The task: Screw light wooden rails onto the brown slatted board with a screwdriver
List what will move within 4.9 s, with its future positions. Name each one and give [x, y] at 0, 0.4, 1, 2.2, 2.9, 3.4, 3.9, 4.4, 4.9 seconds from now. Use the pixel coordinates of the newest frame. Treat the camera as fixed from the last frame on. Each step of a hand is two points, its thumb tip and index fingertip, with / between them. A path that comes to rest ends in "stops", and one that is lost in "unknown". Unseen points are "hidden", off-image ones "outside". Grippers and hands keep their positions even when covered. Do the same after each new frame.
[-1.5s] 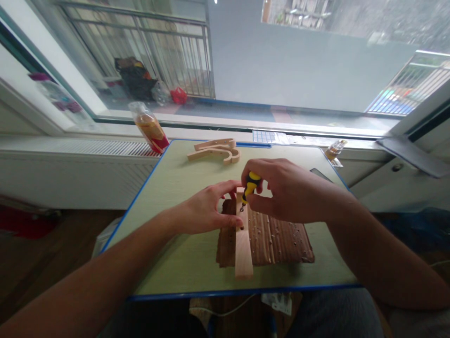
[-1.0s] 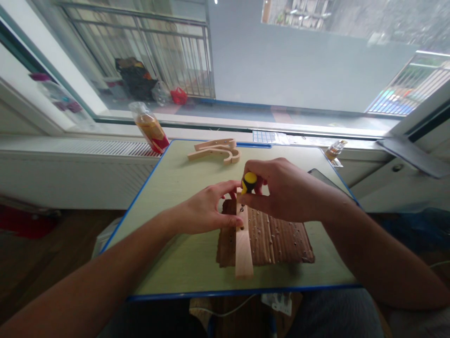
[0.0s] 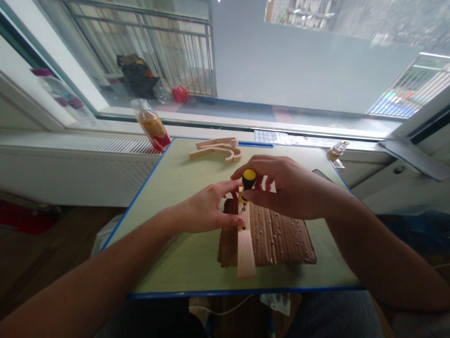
yellow and black screwdriver: [248, 182] [252, 183] [252, 186] [254, 188] [253, 187] [253, 191] [259, 186] [253, 186] [253, 187]
right hand: [245, 195]/[239, 187] [250, 195]/[245, 188] [251, 197]/[237, 184] [259, 199]/[246, 194] [246, 194]/[246, 190] [257, 199]/[252, 196] [247, 192]/[261, 190] [248, 200]/[249, 193] [248, 196]/[246, 189]

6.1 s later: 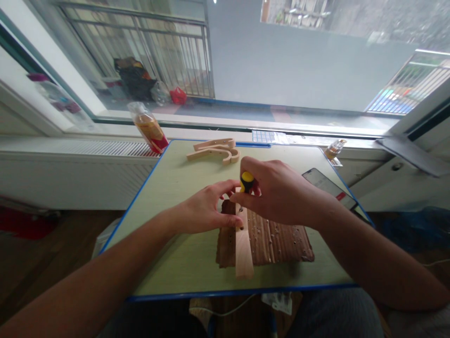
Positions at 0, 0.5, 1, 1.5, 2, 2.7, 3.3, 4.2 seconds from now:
yellow and black screwdriver: [246, 183] [250, 186] [249, 188] [247, 193] [247, 190] [243, 188] [247, 186] [243, 184]
right hand: [236, 194]/[246, 186] [246, 194]/[243, 187] [241, 195]/[241, 191] [253, 204]/[239, 201] [243, 198]/[242, 195] [245, 200]/[245, 194] [240, 194]/[242, 186] [236, 194]/[230, 182]

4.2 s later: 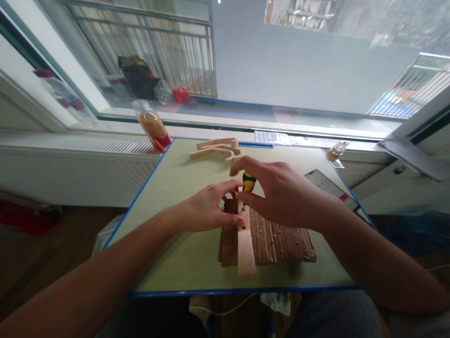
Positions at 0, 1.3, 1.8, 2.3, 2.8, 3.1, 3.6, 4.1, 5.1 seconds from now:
right hand: [241, 192]/[235, 181] [244, 195]/[246, 188] [251, 198]/[244, 195] [245, 194]/[244, 192] [253, 198]/[244, 194] [247, 196]/[243, 193] [247, 195]/[246, 191] [252, 196]/[244, 191] [254, 198]/[240, 188]

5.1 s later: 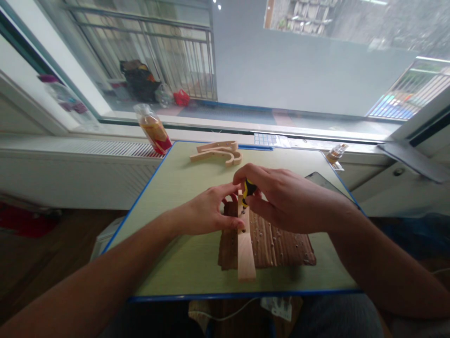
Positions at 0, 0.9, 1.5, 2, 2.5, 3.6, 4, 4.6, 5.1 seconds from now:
left hand: [248, 226]/[248, 198] [249, 227]/[248, 201] [247, 228]/[242, 210] [249, 227]/[246, 208] [249, 227]/[247, 205] [249, 227]/[247, 201] [249, 227]/[245, 205] [247, 227]/[246, 207] [248, 227]/[250, 195]
right hand: [254, 202]/[240, 191] [245, 198]/[247, 194] [251, 201]/[243, 199] [246, 198]/[243, 195] [244, 195]/[252, 193] [241, 195]/[246, 191] [242, 195]/[248, 194] [243, 197]/[249, 194] [248, 196]/[245, 191]

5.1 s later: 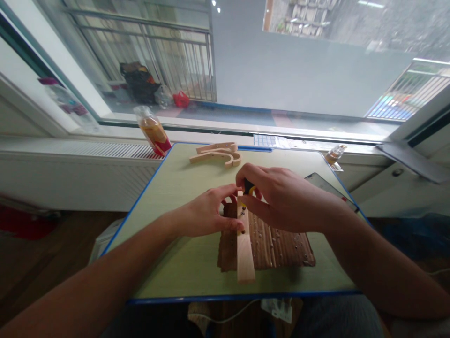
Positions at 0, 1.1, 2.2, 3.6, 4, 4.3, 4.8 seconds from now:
left hand: [247, 229]/[249, 197] [246, 229]/[245, 208] [247, 228]/[249, 199] [247, 229]/[247, 204] [247, 229]/[247, 203] stops

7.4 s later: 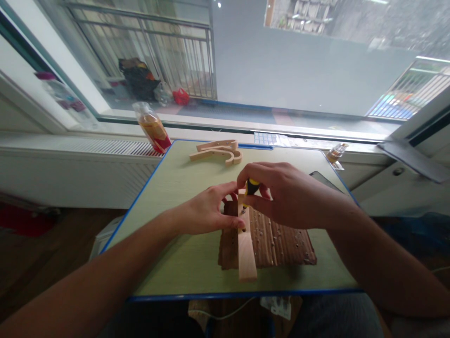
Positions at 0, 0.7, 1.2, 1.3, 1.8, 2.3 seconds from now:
right hand: [248, 197]/[243, 193] [256, 202]/[244, 197] [247, 197]/[238, 191] [244, 196]/[243, 192] [252, 199]/[243, 193] [252, 196]/[238, 189]

